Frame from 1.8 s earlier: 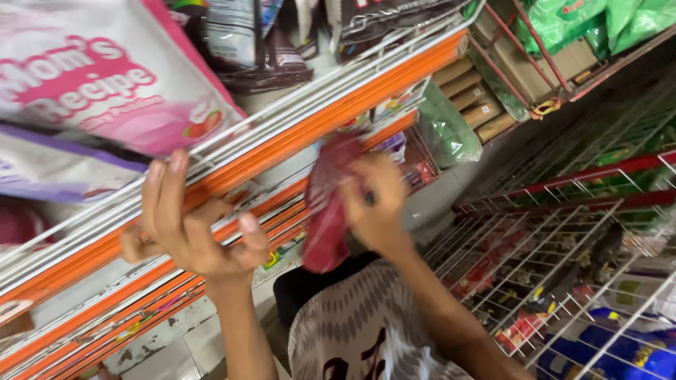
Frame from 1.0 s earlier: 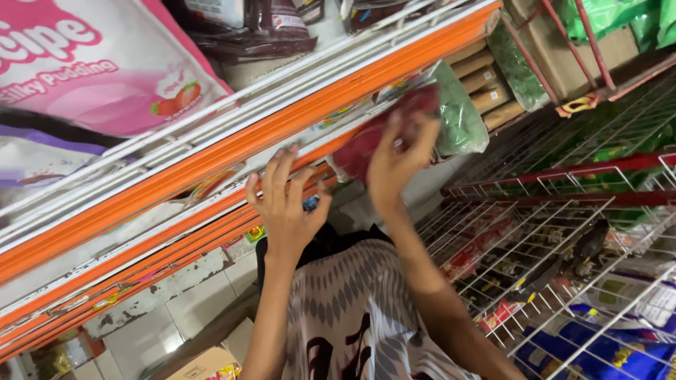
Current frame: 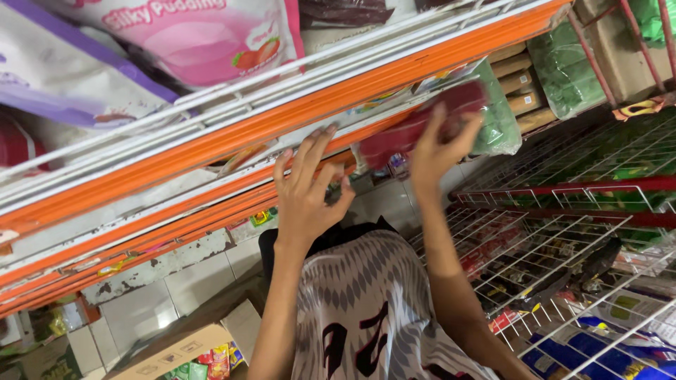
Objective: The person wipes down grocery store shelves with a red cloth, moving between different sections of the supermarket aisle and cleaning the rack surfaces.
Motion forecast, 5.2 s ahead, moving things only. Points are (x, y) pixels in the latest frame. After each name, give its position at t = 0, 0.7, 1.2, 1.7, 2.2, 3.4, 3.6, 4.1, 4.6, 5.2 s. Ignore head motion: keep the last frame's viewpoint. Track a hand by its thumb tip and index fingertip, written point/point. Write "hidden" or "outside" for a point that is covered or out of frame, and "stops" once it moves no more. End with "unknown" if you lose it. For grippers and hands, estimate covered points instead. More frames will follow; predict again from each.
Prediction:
dark red cloth: (420, 125) (433, 130) (402, 130) (421, 124) (405, 133) (412, 123) (431, 114) (427, 115) (396, 128) (349, 142)
left hand: (344, 179)/(335, 179) (351, 171)/(341, 171) (349, 168)/(340, 172) (353, 176)/(342, 172) (352, 182)/(341, 178) (354, 179)/(344, 175) (355, 180)/(345, 175) (353, 182)/(344, 176) (354, 184)/(346, 178) (357, 193)/(345, 172)
right hand: (440, 106)/(453, 111) (425, 142)/(471, 123) (403, 130)/(416, 117) (424, 114)/(443, 99) (401, 119)/(418, 108) (421, 115)/(436, 110) (433, 110)/(448, 107) (430, 102)/(446, 98) (404, 126)/(414, 117) (346, 155)/(355, 142)

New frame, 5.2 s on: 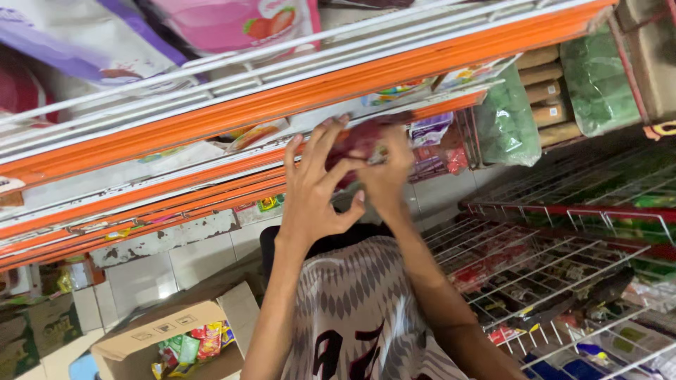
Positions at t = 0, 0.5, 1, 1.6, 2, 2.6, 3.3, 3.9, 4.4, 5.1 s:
dark red cloth: (361, 139) (336, 140) (401, 138) (343, 158) (370, 149) (285, 170) (260, 166) (186, 180) (178, 174) (244, 153)
left hand: (363, 193)/(353, 170) (352, 193)/(336, 158) (301, 199)/(293, 178) (236, 196)/(223, 183) (192, 202)/(167, 188) (149, 209)/(128, 194) (97, 206)/(72, 196) (82, 193)/(65, 181) (90, 178)/(74, 172) (97, 182)/(80, 169)
right hand: (357, 153)/(368, 140) (322, 169)/(335, 153) (409, 131)/(423, 123) (350, 150)/(366, 138) (371, 140)/(389, 136) (296, 164)/(307, 169) (271, 160)/(288, 152) (195, 177)/(201, 172) (181, 173)/(198, 162) (265, 147)/(260, 145)

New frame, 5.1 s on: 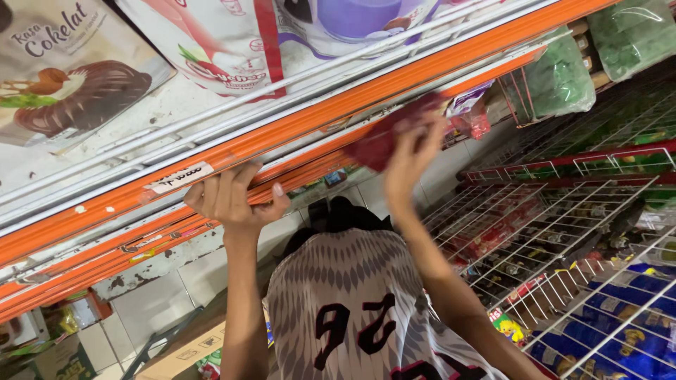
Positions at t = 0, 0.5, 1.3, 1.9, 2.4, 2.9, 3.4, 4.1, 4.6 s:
dark red cloth: (393, 131) (384, 137) (351, 150) (302, 172) (437, 112) (364, 148) (425, 98) (476, 99) (449, 102)
left hand: (273, 176)/(256, 166) (272, 173)/(258, 162) (264, 173)/(257, 167) (269, 177)/(256, 172) (270, 177)/(258, 171) (267, 178)/(257, 169) (388, 172)/(390, 141) (385, 145)/(377, 106) (307, 180)/(302, 164)
right hand: (414, 122)/(412, 120) (408, 121)/(419, 113) (363, 144)/(376, 137) (294, 183)/(312, 180) (454, 98)/(466, 97) (376, 133)/(390, 129) (422, 103)/(433, 82) (409, 103)/(417, 95) (393, 106)/(394, 95)

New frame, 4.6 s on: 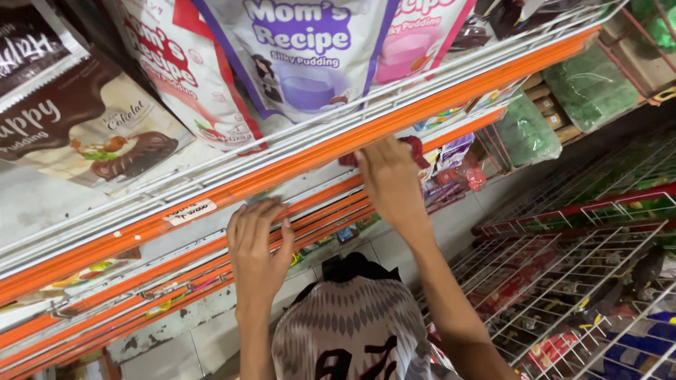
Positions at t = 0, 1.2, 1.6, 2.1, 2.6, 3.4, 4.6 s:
dark red cloth: (407, 150) (351, 203) (405, 169) (326, 181) (341, 193) (307, 201) (282, 219)
left hand: (285, 220)/(279, 206) (295, 223)/(285, 217) (301, 218)/(292, 224) (292, 231)/(282, 232) (306, 242)/(277, 231) (252, 252)/(231, 237) (249, 243)/(220, 233)
right hand: (358, 154)/(359, 145) (348, 160)/(348, 151) (344, 186)/(334, 169) (328, 191)/(325, 178) (274, 218)/(277, 209) (299, 207)/(290, 196) (235, 243)/(233, 226)

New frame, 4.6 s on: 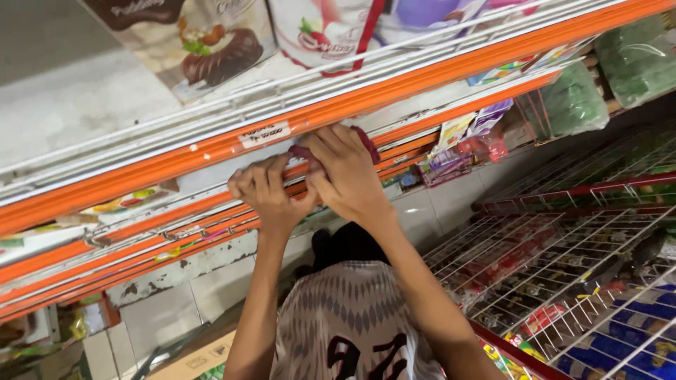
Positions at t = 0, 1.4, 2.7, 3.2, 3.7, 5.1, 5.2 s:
dark red cloth: (357, 141) (357, 165) (326, 167) (230, 193) (256, 168) (220, 166) (225, 155)
left hand: (309, 171)/(286, 156) (312, 162)/(292, 156) (307, 187)/(287, 149) (218, 211)/(179, 183) (236, 187)/(221, 175) (224, 194)/(208, 187) (235, 193)/(218, 184)
right hand: (309, 161)/(308, 145) (372, 143)/(381, 142) (340, 148)/(351, 148) (237, 188)/(244, 173) (213, 127)/(206, 117) (210, 173)/(209, 160) (219, 165)/(220, 137)

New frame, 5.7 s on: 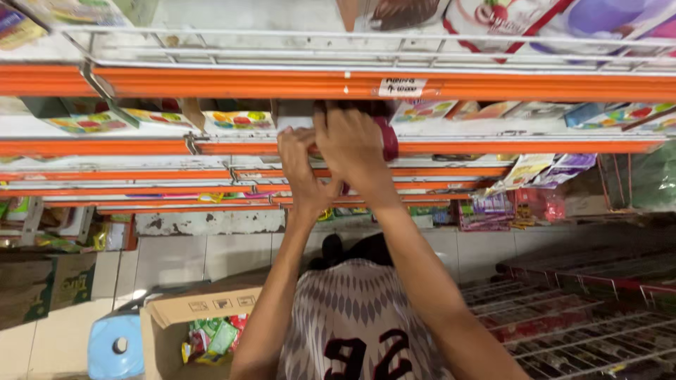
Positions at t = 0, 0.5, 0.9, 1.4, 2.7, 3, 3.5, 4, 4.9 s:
dark red cloth: (382, 135) (384, 132) (390, 126) (344, 141) (361, 135) (321, 139) (310, 152) (304, 166) (273, 164)
left hand: (339, 161)/(321, 141) (341, 154)/(320, 145) (344, 157)/(330, 144) (328, 165)/(309, 154) (289, 156)/(266, 146) (287, 160)/(265, 147) (289, 167)/(268, 155) (301, 187)/(267, 172) (280, 213)/(240, 196)
right hand: (323, 121)/(325, 112) (326, 107)/(341, 105) (320, 114)/(325, 94) (318, 133)/(304, 127) (327, 113)/(339, 123) (283, 166)/(303, 127) (298, 171)/(294, 132) (304, 156)/(325, 147) (272, 191)/(240, 178)

